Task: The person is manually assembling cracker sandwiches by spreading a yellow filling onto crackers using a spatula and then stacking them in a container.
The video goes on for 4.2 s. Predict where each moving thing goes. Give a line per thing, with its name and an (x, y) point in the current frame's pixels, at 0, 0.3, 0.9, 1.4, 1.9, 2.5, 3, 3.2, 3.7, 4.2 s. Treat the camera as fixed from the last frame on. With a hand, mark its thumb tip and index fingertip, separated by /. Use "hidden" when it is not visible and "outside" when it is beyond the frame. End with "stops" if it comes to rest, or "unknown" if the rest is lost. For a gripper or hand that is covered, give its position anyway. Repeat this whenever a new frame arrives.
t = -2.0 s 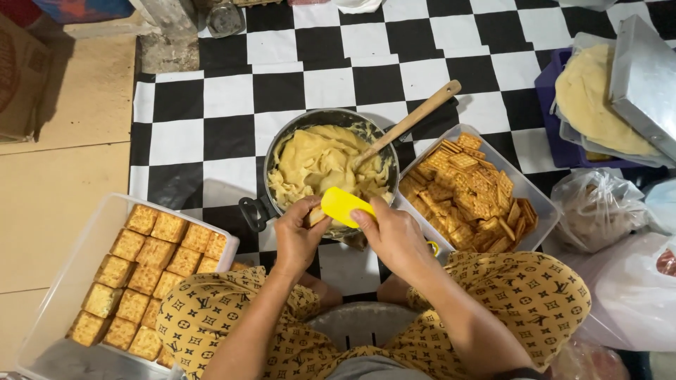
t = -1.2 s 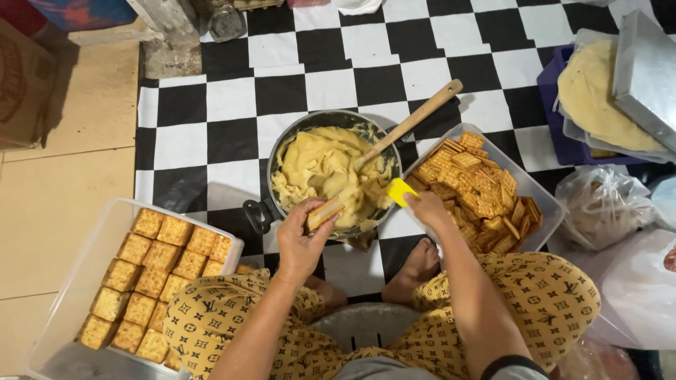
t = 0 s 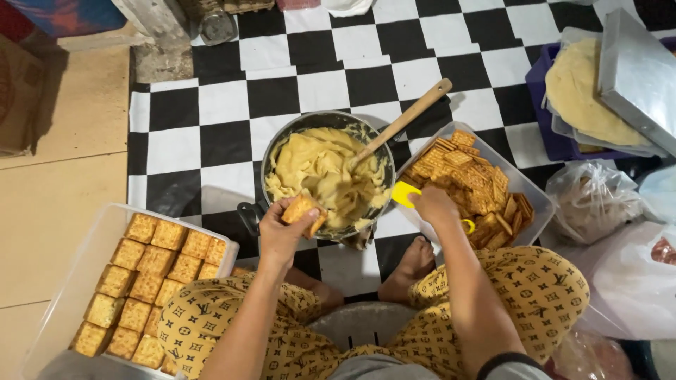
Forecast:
yellow spatula: (423, 203) (377, 200) (357, 214) (396, 188) (387, 196) (375, 203) (412, 200) (414, 193) (359, 215) (396, 198)
filled cracker sandwich: (304, 212) (314, 215) (314, 217) (317, 214) (317, 213) (319, 214) (306, 211) (313, 216) (316, 219) (323, 214)
left hand: (319, 211)/(300, 203) (330, 222)/(315, 210) (328, 220)/(317, 205) (329, 217)/(315, 204) (325, 217)/(313, 204) (329, 218)/(316, 205) (318, 213)/(300, 204) (333, 225)/(311, 201) (329, 223)/(318, 209) (332, 219)/(319, 202)
right hand: (411, 195)/(424, 201) (365, 195)/(380, 201) (346, 212)/(362, 214) (385, 181)/(396, 189) (372, 193)/(387, 196) (362, 198)/(377, 204) (403, 195)/(415, 203) (402, 188)/(415, 194) (349, 210)/(365, 216) (384, 192)/(398, 200)

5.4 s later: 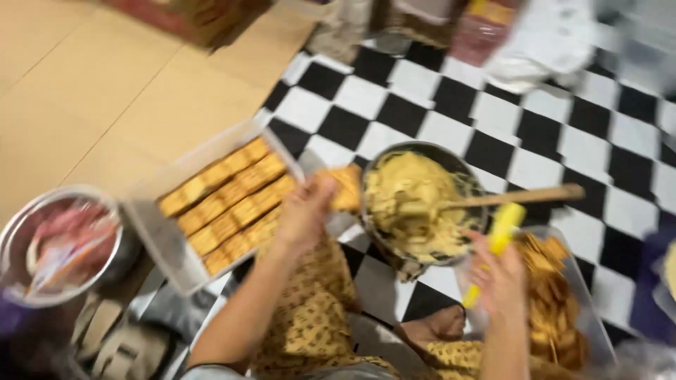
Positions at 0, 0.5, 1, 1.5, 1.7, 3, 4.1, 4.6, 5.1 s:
yellow spatula: (493, 249) (499, 251) (542, 260) (671, 323) outside outside (643, 275) (489, 237) (452, 252)
filled cracker sandwich: (340, 188) (222, 211) (208, 203) hidden hidden hidden (235, 201) stops
square cracker topped with filling: hidden hidden hidden hidden hidden hidden (520, 276) (381, 231) (364, 216)
left hand: (328, 187)/(332, 182) (233, 199)/(228, 203) (222, 194)/(219, 200) (236, 187)/(234, 178) (400, 192)/(402, 181) (528, 286)/(543, 277) (519, 283)/(511, 274) (374, 237)/(375, 232) (363, 220)/(359, 213)
right hand: (481, 246)/(488, 231) (484, 250)/(479, 248) (526, 261)/(522, 254) (644, 320)/(642, 306) outside outside (653, 278)/(642, 277) (487, 237)/(491, 236) (444, 253)/(450, 260)

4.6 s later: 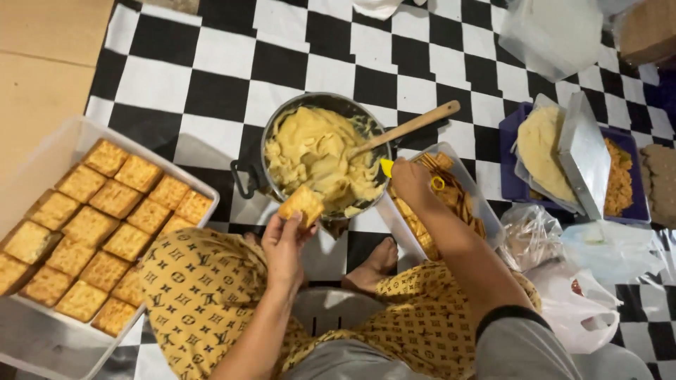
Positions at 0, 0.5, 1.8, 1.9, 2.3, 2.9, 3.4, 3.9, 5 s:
yellow spatula: (401, 172) (375, 198) (368, 227) (370, 225) (381, 213) (370, 212) (356, 221) (379, 194) (318, 198)
square cracker topped with filling: (301, 206) (277, 196) (323, 213) (325, 212) (313, 204) (320, 210) (328, 224) (281, 195) (258, 189)
left hand: (296, 216)/(295, 209) (277, 202)/(270, 195) (301, 205)/(312, 200) (301, 205)/(312, 201) (288, 202)/(300, 195) (294, 206)/(306, 197) (305, 219)/(318, 212) (252, 194)/(266, 183) (228, 191)/(243, 176)
right hand: (400, 172)/(403, 171) (368, 202)/(374, 206) (373, 230)/(365, 224) (377, 231)/(368, 224) (400, 225)/(398, 225) (384, 222)/(377, 212) (365, 217)/(359, 221) (373, 192)/(382, 190) (315, 194)/(321, 203)

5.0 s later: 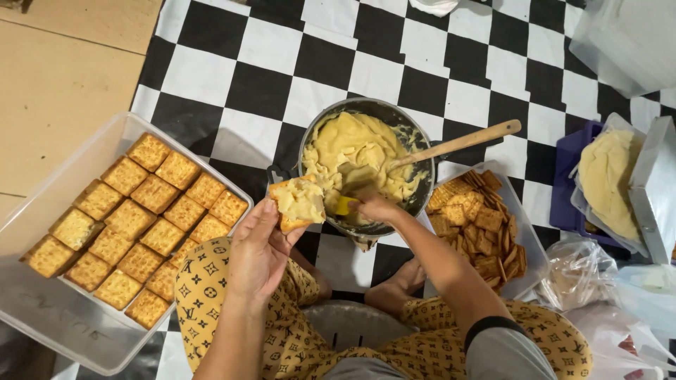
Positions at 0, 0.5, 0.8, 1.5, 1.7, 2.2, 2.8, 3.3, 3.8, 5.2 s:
yellow spatula: (351, 206) (364, 195) (390, 222) (409, 256) (407, 240) (440, 239) stops
square cracker topped with filling: (297, 204) (297, 201) (328, 213) (333, 216) (328, 212) (336, 218) (357, 215) (376, 235) (368, 241) (385, 262)
square golden cracker: hidden hidden hidden hidden hidden hidden (459, 230) (452, 238) (391, 249) (386, 261)
left hand: (267, 205)/(283, 188) (267, 208)/(282, 193) (305, 213)/(318, 199) (309, 221)/(322, 205) (303, 216)/(313, 197) (312, 222)/(317, 208) (335, 236)/(343, 205) (338, 254)/(352, 220) (350, 241)/(358, 223) (394, 272)/(374, 246)
right hand: (349, 202)/(354, 211) (362, 194)/(365, 203) (384, 220)/(384, 210) (409, 241)/(400, 229) (413, 235)/(404, 228) (485, 199)/(481, 192) (454, 232)/(460, 232) (489, 245)/(471, 224) (406, 253)/(409, 239) (387, 280)/(398, 247)

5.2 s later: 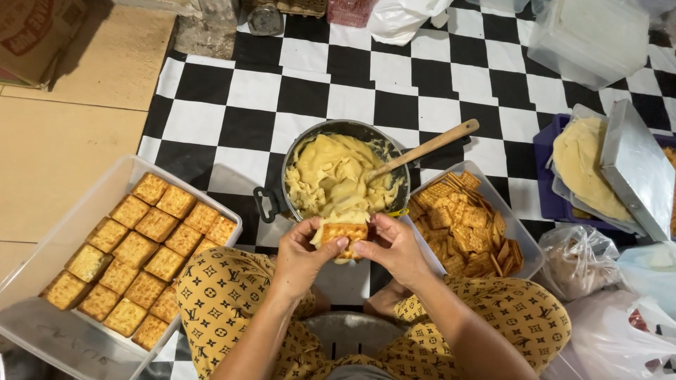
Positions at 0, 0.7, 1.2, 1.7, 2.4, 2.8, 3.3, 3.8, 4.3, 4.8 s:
yellow spatula: (395, 213) (395, 213) (362, 218) (376, 206) (391, 216) (398, 204) (383, 219) (385, 215) (393, 211) (394, 213)
square cracker topped with filling: (343, 237) (345, 241) (317, 225) (321, 219) (338, 200) (339, 198) (337, 209) (342, 207) (348, 204) (348, 206)
square golden cracker: (344, 236) (346, 240) (318, 224) (321, 221) (334, 203) hidden hidden hidden (345, 207) (346, 208)
left hand: (350, 244)/(335, 226) (356, 255)/(336, 224) (330, 227)/(315, 219) (335, 222)/(318, 215) (343, 211)/(335, 194) (345, 209)/(335, 191) (346, 214)/(340, 198) (348, 216)/(342, 198) (352, 214)/(344, 197) (353, 219)/(342, 196)
right hand: (345, 252)/(355, 224) (354, 249)/(362, 235) (367, 208)/(365, 210) (380, 211)/(379, 203) (378, 237)/(396, 213) (396, 215)/(393, 210) (375, 219)/(383, 220) (378, 217)/(388, 219) (388, 207)/(395, 213) (385, 209)/(390, 218)

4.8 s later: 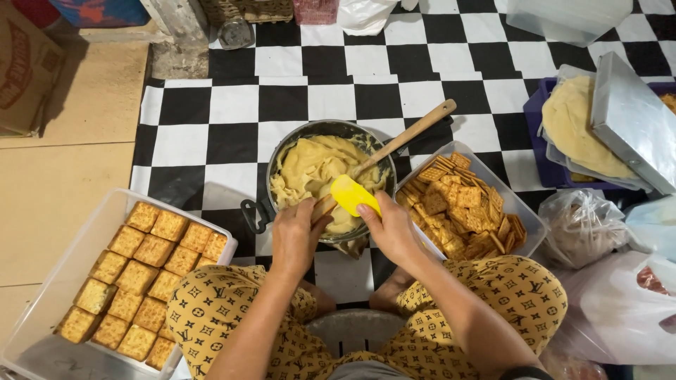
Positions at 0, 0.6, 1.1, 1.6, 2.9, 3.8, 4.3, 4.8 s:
yellow spatula: (369, 207) (361, 213) (371, 196) (400, 218) (400, 205) (358, 216) (371, 204) (404, 197)
square cracker topped with filling: (323, 207) (320, 211) (324, 200) (312, 199) (308, 200) (317, 216) (327, 206) (319, 201)
square golden cracker: (322, 209) (322, 206) (321, 204) (311, 203) (307, 202) (319, 206) (326, 209) (319, 206)
left hand: (331, 219)/(315, 199) (330, 218)/(318, 202) (335, 209)/(319, 193) (329, 205)/(314, 197) (321, 207)/(304, 195) (332, 218)/(320, 203) (336, 211)/(326, 197) (331, 206)/(317, 193)
right hand: (360, 204)/(370, 212) (355, 214)/(367, 215) (368, 196)/(377, 199) (396, 215)/(409, 222) (396, 202)/(406, 209) (350, 213)/(366, 225) (364, 201)/(377, 209) (398, 190)/(410, 196)

